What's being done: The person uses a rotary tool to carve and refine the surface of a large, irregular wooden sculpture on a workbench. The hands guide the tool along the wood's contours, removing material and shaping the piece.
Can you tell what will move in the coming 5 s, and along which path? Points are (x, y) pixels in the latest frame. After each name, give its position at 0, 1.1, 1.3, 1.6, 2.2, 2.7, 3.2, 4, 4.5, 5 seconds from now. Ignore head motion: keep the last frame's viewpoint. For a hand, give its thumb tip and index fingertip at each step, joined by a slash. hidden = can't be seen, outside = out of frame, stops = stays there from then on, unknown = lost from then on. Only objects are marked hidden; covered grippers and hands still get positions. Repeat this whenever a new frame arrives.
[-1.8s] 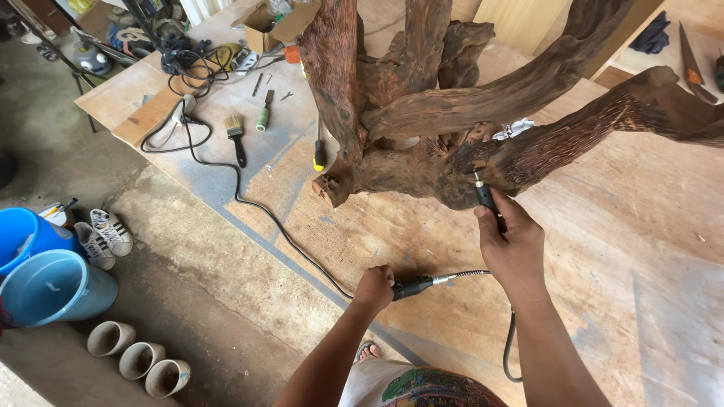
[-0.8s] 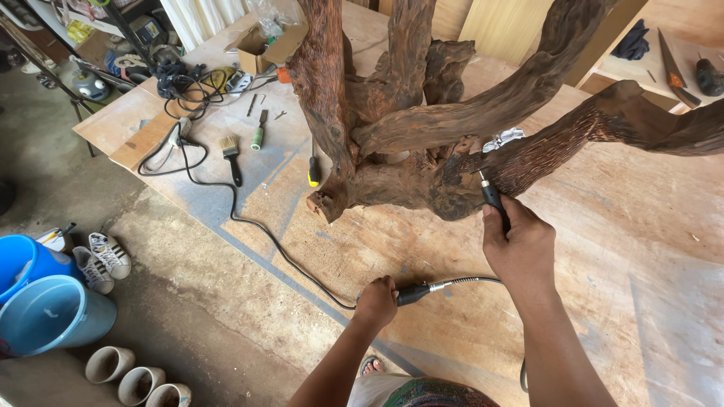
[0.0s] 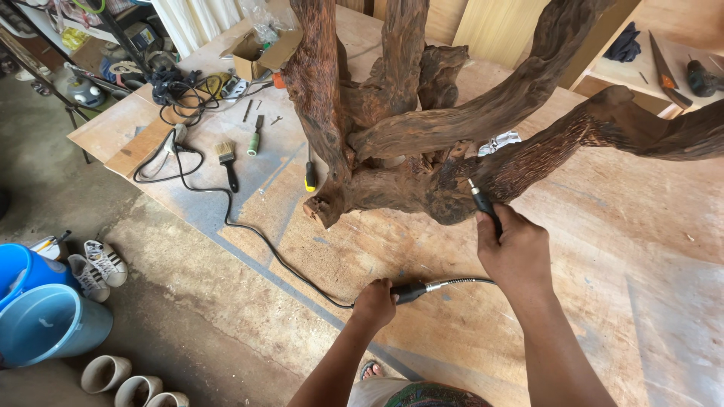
black pen-shaped rotary tool handpiece: (483, 205) (473, 206) (477, 204) (469, 207) (473, 205) (468, 208) (463, 208) (466, 204) (465, 209) (477, 206)
black corded rotary tool motor: (404, 293) (402, 290) (401, 291) (400, 289) (400, 288) (389, 289) stops
left hand: (395, 296)/(388, 291) (397, 296)/(390, 289) (398, 295)/(390, 289) (396, 291)/(389, 284) (392, 282)/(385, 276) (457, 216)/(473, 228) (462, 217)/(467, 230) (464, 214)/(469, 227) (464, 219)/(471, 234) (477, 214)/(484, 232)
right hand: (483, 215)/(485, 215) (471, 214)/(477, 219) (473, 210)/(479, 213) (467, 218)/(475, 221) (467, 215)/(475, 221) (466, 219)/(469, 224) (465, 221)/(465, 227) (466, 215)/(469, 224) (467, 224)/(467, 228) (480, 221)/(476, 226)

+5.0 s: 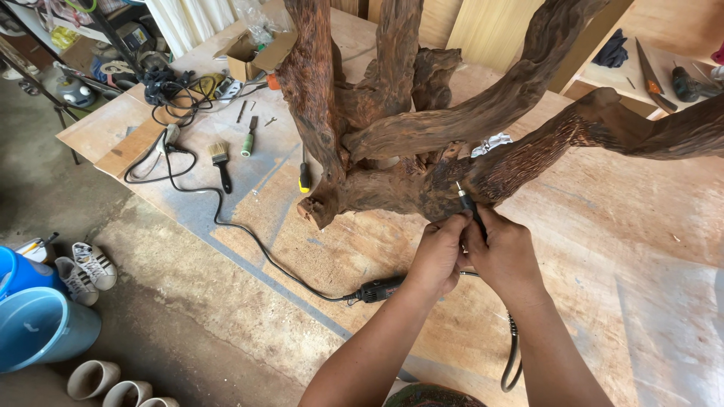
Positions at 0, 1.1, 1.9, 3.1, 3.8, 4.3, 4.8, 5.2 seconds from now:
left hand: (469, 215)/(476, 233) (482, 213)/(490, 231) (473, 216)/(481, 234) (465, 217)/(473, 237) (469, 212)/(477, 230) (468, 213)/(477, 232) (469, 214)/(477, 231) (476, 214)/(487, 232)
right hand: (473, 221)/(468, 226) (489, 220)/(484, 209) (472, 218)/(468, 213) (465, 219)/(464, 223) (473, 216)/(472, 223) (474, 217)/(471, 218) (472, 218)/(469, 220) (484, 222)/(477, 217)

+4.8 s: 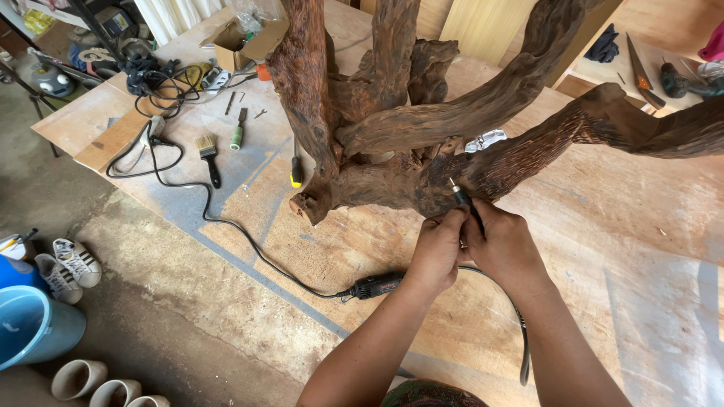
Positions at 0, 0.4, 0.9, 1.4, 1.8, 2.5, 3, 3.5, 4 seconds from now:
black pen-shaped rotary tool handpiece: (464, 201) (473, 201) (482, 194) stops
left hand: (465, 210)/(473, 227) (473, 210)/(483, 228) (482, 207)/(490, 223) (479, 205)/(489, 224) stops
right hand: (469, 214)/(465, 216) (481, 218)/(474, 213) (490, 214)/(486, 207) (488, 210)/(497, 202) stops

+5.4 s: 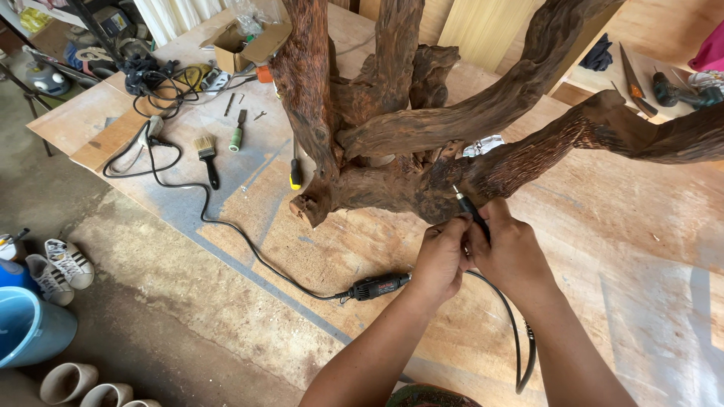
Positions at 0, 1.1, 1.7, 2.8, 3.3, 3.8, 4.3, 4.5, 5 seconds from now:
left hand: (465, 220)/(475, 236) (461, 223)/(469, 238) (458, 222)/(464, 236) (479, 219)/(486, 237) (476, 219)/(483, 236) (470, 223)/(476, 238) (482, 218)/(488, 234) (485, 217)/(491, 234) (475, 220)/(481, 237)

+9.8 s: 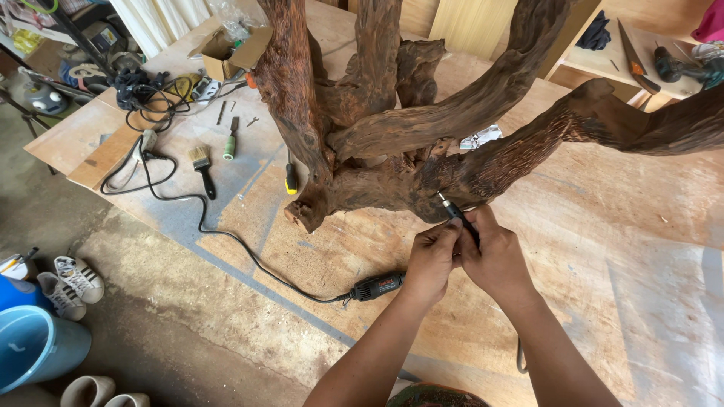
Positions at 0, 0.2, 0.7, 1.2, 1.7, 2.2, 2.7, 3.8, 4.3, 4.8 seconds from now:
black pen-shaped rotary tool handpiece: (455, 213) (459, 214) (455, 213) (460, 209) (455, 212) (455, 216) (471, 211) stops
left hand: (457, 221)/(465, 238) (462, 222)/(470, 239) (456, 222)/(465, 238) (463, 218)/(468, 236) (457, 220)/(464, 240) (459, 222)/(466, 238) (475, 220)/(486, 232) (483, 220)/(493, 237) (477, 221)/(489, 234) (477, 219)/(491, 236)
right hand: (461, 234)/(464, 223) (464, 233)/(466, 223) (460, 232)/(462, 222) (466, 230)/(468, 220) (463, 231)/(466, 224) (462, 232)/(462, 225) (481, 227)/(478, 219) (489, 229)/(483, 222) stops

